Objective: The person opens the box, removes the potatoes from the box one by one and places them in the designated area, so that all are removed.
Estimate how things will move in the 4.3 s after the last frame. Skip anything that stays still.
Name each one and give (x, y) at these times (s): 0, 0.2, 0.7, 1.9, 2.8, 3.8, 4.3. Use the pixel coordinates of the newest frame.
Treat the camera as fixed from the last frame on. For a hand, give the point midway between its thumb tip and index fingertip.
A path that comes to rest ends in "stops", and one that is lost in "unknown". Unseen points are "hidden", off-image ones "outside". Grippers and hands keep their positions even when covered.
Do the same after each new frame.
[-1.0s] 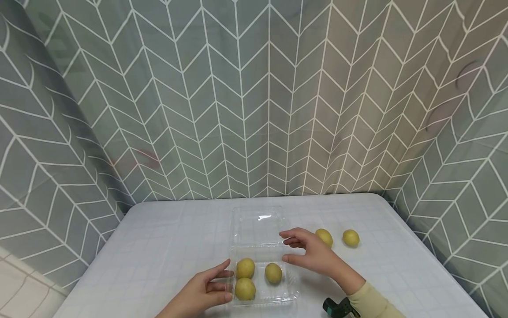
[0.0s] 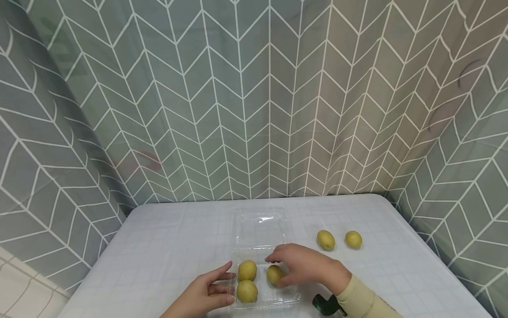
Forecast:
yellow potato: (275, 275) (275, 275) (270, 276) (280, 256) (303, 254) (318, 271) (319, 275)
right hand: (270, 276) (271, 279) (266, 283) (274, 261) (297, 258) (312, 275) (312, 279)

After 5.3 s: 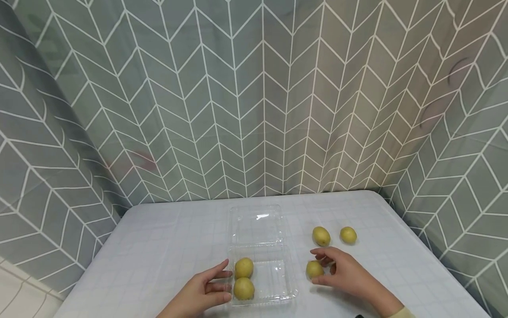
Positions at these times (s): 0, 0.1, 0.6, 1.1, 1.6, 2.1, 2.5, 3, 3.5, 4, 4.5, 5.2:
yellow potato: (244, 268) (244, 268) (244, 268) (244, 268) (244, 268) (244, 268) (244, 268) (244, 268) (244, 268) (244, 271) (247, 267) (258, 257)
right hand: (312, 269) (313, 267) (313, 251) (298, 245) (281, 248) (266, 255) (256, 258) (245, 266) (241, 274) (239, 278) (240, 275) (250, 264)

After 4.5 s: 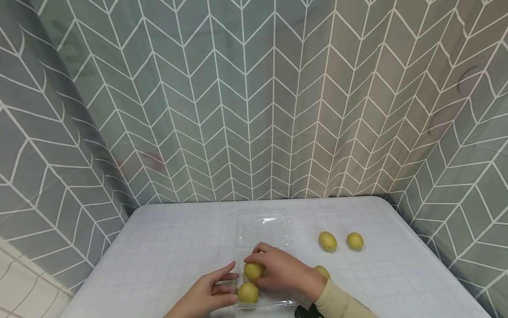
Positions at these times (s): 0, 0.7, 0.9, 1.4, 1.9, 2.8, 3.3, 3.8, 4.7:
yellow potato: (253, 269) (264, 259) (270, 258) (285, 252) (301, 251) (330, 252) (342, 257) (348, 262) (349, 267)
right hand: (247, 277) (257, 266) (263, 264) (278, 257) (294, 256) (325, 254) (337, 259) (344, 265) (344, 270)

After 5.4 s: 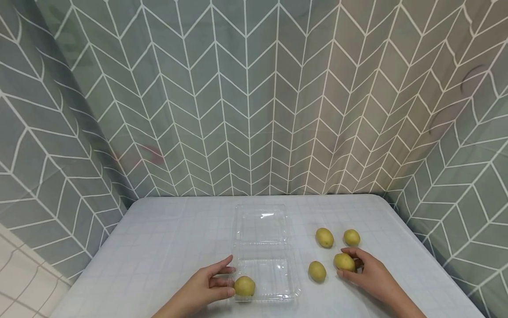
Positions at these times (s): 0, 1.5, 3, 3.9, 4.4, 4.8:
right hand: (339, 264) (308, 241) (244, 278) (240, 292) stops

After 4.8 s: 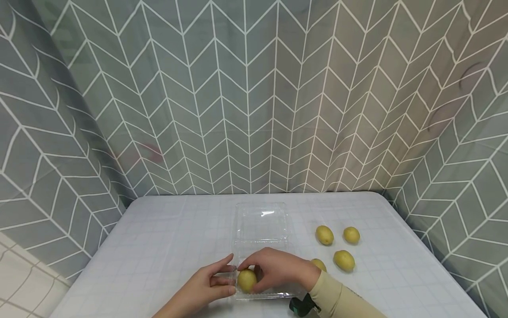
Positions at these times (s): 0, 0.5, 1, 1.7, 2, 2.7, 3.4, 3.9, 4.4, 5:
yellow potato: (247, 280) (252, 259) (268, 248) (298, 242) (312, 240) (347, 241) (371, 246) (374, 251) (373, 255) (372, 256)
right hand: (242, 286) (247, 265) (264, 251) (295, 245) (310, 243) (345, 242) (369, 248) (373, 253) (372, 257) (372, 257)

